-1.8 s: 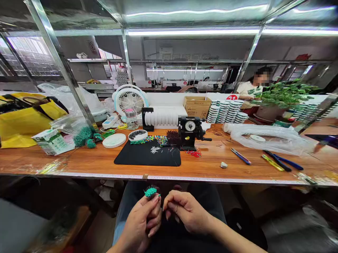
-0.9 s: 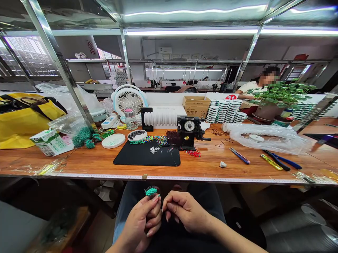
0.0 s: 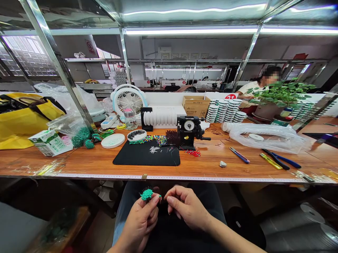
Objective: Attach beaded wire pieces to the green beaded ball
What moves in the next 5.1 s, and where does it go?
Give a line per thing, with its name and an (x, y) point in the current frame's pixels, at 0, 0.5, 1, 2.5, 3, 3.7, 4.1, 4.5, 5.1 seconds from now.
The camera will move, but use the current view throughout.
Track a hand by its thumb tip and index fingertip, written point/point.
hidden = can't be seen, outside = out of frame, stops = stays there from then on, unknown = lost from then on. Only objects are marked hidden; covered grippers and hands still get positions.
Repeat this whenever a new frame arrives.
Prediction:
green beaded ball: (147, 195) (149, 197) (129, 190) (142, 193) (144, 197) (145, 196) (145, 197) (144, 199) (148, 201)
left hand: (159, 194)/(159, 200) (156, 194)/(155, 198) (145, 185)/(146, 186) (151, 194)/(152, 203) (155, 199)/(151, 212) (154, 199)/(153, 206) (154, 197)/(151, 211) (157, 198)/(155, 199) (161, 197)/(162, 202)
right hand: (165, 198)/(165, 200) (163, 224)/(163, 228) (175, 217)/(180, 222) (177, 194)/(174, 194) (177, 196)/(168, 195) (178, 200)/(167, 196) (180, 194)/(169, 188) (174, 194)/(169, 185) (176, 196)/(175, 201)

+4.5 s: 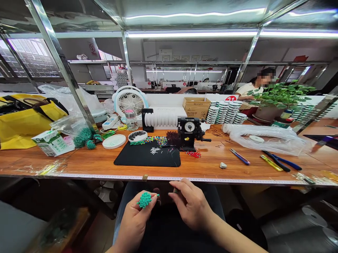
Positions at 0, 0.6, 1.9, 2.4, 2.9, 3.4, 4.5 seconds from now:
green beaded ball: (145, 200) (148, 201) (138, 180) (151, 200) (139, 199) (134, 182) hidden
left hand: (157, 198)/(155, 199) (161, 198)/(163, 202) (148, 176)/(149, 174) (165, 194)/(168, 200) (150, 191)/(149, 197) (146, 178)/(145, 186) (137, 134)/(135, 133)
right hand: (174, 194)/(169, 185) (177, 197)/(176, 201) (176, 204)/(179, 210) (167, 207)/(172, 216) (175, 222)/(173, 226) (192, 167)/(191, 168) (177, 160)/(181, 163)

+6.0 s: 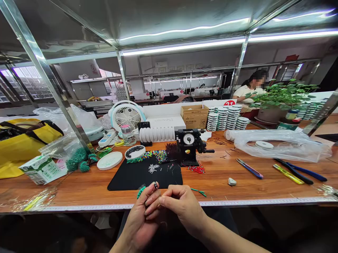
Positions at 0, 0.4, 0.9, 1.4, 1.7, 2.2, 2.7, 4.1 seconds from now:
green beaded ball: (141, 191) (144, 199) (146, 192) (153, 189) (154, 190) (149, 188) (150, 188) (152, 197)
left hand: (154, 184)/(154, 189) (161, 189)/(162, 188) (159, 186)/(164, 190) (166, 194)/(167, 197) (163, 194)/(164, 201) (157, 191)/(155, 203) (156, 193)/(153, 199) (162, 194)/(161, 202)
right hand: (158, 200)/(162, 207) (164, 190)/(166, 201) (164, 194)/(164, 197) (164, 189)/(164, 195) (162, 189)/(163, 195) (167, 196)/(164, 202) stops

